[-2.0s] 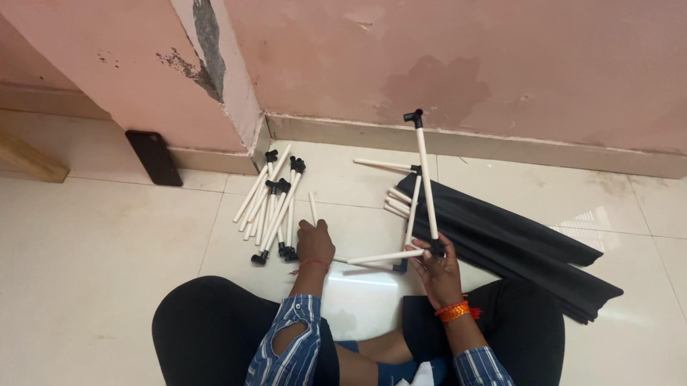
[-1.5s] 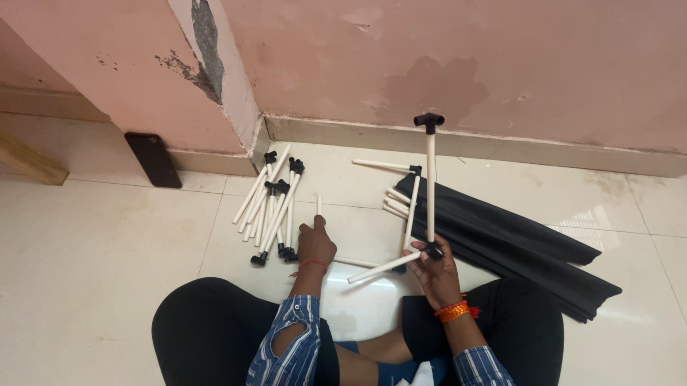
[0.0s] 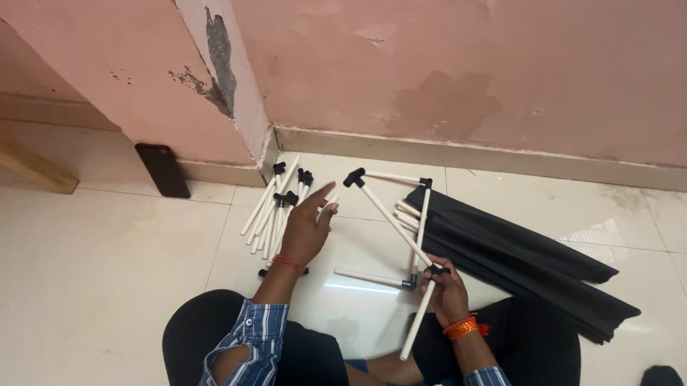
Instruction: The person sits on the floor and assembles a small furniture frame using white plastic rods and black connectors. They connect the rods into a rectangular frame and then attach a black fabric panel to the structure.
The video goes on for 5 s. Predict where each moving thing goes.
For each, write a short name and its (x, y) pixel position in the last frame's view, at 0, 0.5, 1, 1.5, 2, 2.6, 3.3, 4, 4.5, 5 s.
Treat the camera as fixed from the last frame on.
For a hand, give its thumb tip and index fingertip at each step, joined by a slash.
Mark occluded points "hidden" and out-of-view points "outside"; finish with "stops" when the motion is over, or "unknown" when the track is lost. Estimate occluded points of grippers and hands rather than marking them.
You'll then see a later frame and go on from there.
white rod frame section with black connectors: (395, 223) (384, 234) (382, 241) (387, 224) (396, 223) (401, 224) (405, 232) (409, 253) (404, 247) (324, 161)
short white plastic rod: (320, 217) (310, 229) (302, 253) (316, 264) (320, 257) (322, 260) hidden hidden hidden (312, 239)
left hand: (335, 206)/(335, 184) (326, 212)/(330, 182) (329, 218)/(328, 204) (337, 217)/(331, 199) (347, 242)/(342, 191) (348, 229)/(341, 200) (334, 206)/(344, 215) (339, 219)/(345, 230) (334, 217)/(338, 224) (295, 205)/(310, 201)
right hand: (436, 275)/(428, 257) (433, 278)/(424, 262) (434, 279)/(424, 262) (442, 270)/(447, 252) (442, 266)/(456, 239) (448, 263)/(462, 237) (498, 262)/(456, 263) (483, 267)/(470, 284) (502, 269)/(472, 254) (408, 273)/(425, 264)

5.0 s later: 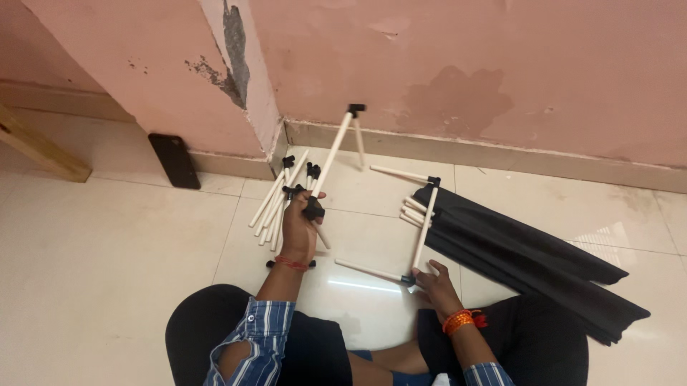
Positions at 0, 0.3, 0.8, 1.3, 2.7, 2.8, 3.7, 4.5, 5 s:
white rod frame section with black connectors: (333, 157) (336, 161) (345, 172) (380, 194) (423, 270) stops
short white plastic rod: (320, 234) hidden hidden hidden (340, 310) stops
white rod frame section with black connectors: (424, 229) (417, 229) (423, 281) stops
black fabric panel with white rods: (528, 284) (528, 284) (527, 282) (521, 289) (533, 299) (534, 302) (530, 305) (544, 192) (559, 188)
bundle of black fabric panels with rods: (518, 237) (518, 237) (519, 238) (510, 245) (522, 279) (521, 280) (519, 287) (539, 173) (493, 121)
left hand: (303, 200)/(318, 196) (315, 205)/(328, 203) (333, 210)/(320, 193) (370, 237)/(372, 213) (399, 242)/(394, 225) (396, 242)/(395, 229) (423, 294)/(410, 249) (417, 288)/(423, 272) (413, 268)/(415, 251)
right hand: (415, 271)/(432, 262) (410, 278)/(414, 261) (470, 270)/(488, 227) (467, 269)/(485, 243) (480, 294)/(478, 266) (478, 294)/(474, 263) (464, 299)/(451, 265) (508, 245)/(486, 252) (561, 268)/(514, 240)

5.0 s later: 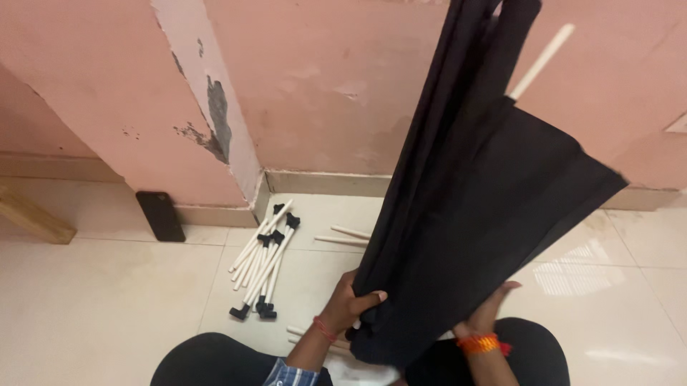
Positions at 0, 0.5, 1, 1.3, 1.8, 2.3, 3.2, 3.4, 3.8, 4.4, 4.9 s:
short white plastic rod: (309, 335) (309, 335) (309, 335) (309, 335) (309, 335) (309, 335) (309, 335) (309, 335) (309, 335) (309, 335) (299, 306)
black fabric panel with white rods: (499, 214) (518, 263) (547, 248) (489, 254) (469, 276) (463, 269) (479, 282) (503, 296) (499, 307) (451, 290) (448, 281)
bundle of black fabric panels with rods: (440, 161) (509, 239) (543, 230) (476, 226) (453, 254) (449, 257) (468, 271) (504, 284) (498, 296) (444, 266) (441, 250)
left hand: (384, 296)/(387, 280) (432, 346)/(423, 313) (365, 311)/(371, 289) (433, 347)/(415, 250) (449, 357)/(412, 271) (439, 332)/(405, 286) (446, 332)/(424, 287) (444, 358)/(441, 288) (397, 315)/(381, 277) (358, 274)/(360, 279) (357, 296)/(349, 275)
right hand: (518, 287)/(479, 265) (492, 296)/(463, 270) (470, 294)/(480, 282) (431, 304)/(434, 288) (421, 304)/(419, 284) (420, 309)/(409, 300) (419, 334)/(442, 302) (433, 322)/(446, 299) (480, 299)/(473, 291) (456, 278)/(451, 273) (461, 275)/(449, 263)

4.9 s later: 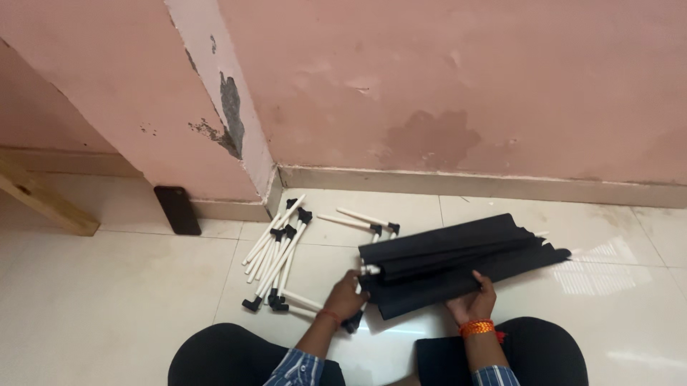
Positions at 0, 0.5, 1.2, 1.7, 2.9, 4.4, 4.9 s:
white rod frame section with black connectors: (368, 282) (325, 233) (316, 224) (307, 232) (396, 250) (325, 221) (333, 224)
short white plastic rod: (306, 301) hidden hidden hidden (333, 290) hidden hidden
black fabric panel with white rods: (462, 281) (459, 271) (477, 286) (452, 323) (434, 309) (478, 231) (440, 235)
bundle of black fabric panels with rods: (451, 249) (419, 258) stops
left hand: (369, 296)/(361, 274) (334, 255)/(322, 237) (332, 265)/(318, 227) (337, 274)/(341, 245) (375, 298)/(391, 283) (342, 265)/(348, 255) (357, 271)/(356, 259)
right hand: (475, 275)/(462, 263) (455, 278)/(457, 275) (487, 295)/(485, 293) (505, 299)/(483, 284) (447, 297)/(450, 304) (447, 277)/(451, 271) (417, 275)/(418, 267)

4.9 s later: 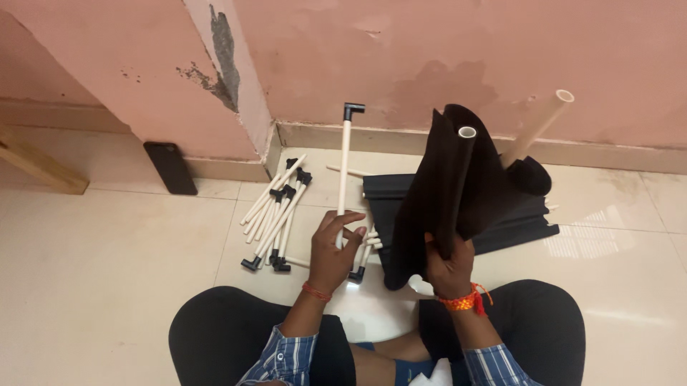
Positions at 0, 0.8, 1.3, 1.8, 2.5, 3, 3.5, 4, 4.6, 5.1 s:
white rod frame section with black connectors: (343, 177) (324, 183) (321, 186) (342, 189) (345, 204) (369, 184) (390, 207) (405, 206) stops
short white plastic rod: hidden hidden hidden hidden (293, 264) (319, 266) (333, 267) (342, 248) stops
black fabric panel with white rods: (456, 193) (450, 183) (536, 204) (532, 226) (505, 256) (503, 291) (504, 285) (509, 268) (528, 266) (507, 273)
bundle of black fabric panels with rods: (456, 214) (456, 214) (456, 214) (456, 214) (456, 214) (456, 214) (456, 214) (475, 187) (554, 251) (555, 275)
left hand: (364, 229)/(363, 216) (359, 227)/(360, 215) (356, 227)/(360, 216) (355, 234)/(365, 220) (362, 235)/(362, 197) (351, 227)/(352, 196) (399, 265)/(395, 229) (407, 236)/(403, 186) (472, 266)/(474, 247) (373, 289)/(376, 236)
right hand: (428, 235)/(430, 227) (413, 239)/(415, 232) (497, 226)/(494, 227) (493, 247)/(485, 245) (537, 251)/(526, 238) (531, 255)/(514, 254) (511, 262)/(484, 249) (508, 266)/(480, 252) (513, 260)/(496, 253) (521, 259)/(506, 237)

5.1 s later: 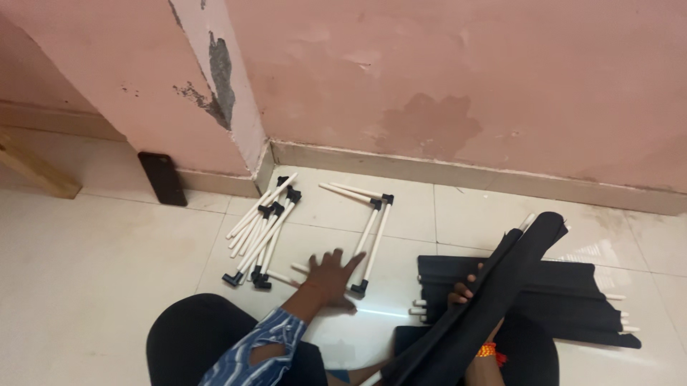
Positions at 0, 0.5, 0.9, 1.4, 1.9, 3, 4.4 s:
white rod frame section with black connectors: (375, 244) (406, 256) (341, 199) (229, 211) (203, 197) (261, 203) (263, 207)
short white plastic rod: (313, 272) (339, 282) (292, 268) hidden hidden hidden hidden
white rod frame section with black connectors: (362, 241) (412, 262) (416, 282) (434, 274) (451, 267) (471, 291) (471, 291)
black fabric panel with white rods: (483, 300) (477, 301) (465, 300) (411, 275) (405, 281) (398, 247) (400, 269)
left hand: (351, 311)/(358, 258) (393, 298)/(401, 295) (323, 238)/(331, 230) (268, 263)/(278, 273) (264, 274)/(277, 259) (299, 270)/(307, 254) (340, 245)/(333, 236)
right hand: (496, 287)/(482, 265) (487, 293)/(478, 270) (488, 286)/(466, 273) (421, 264)/(411, 266) (425, 257)/(426, 261) (394, 258)/(396, 259) (408, 270)/(401, 255)

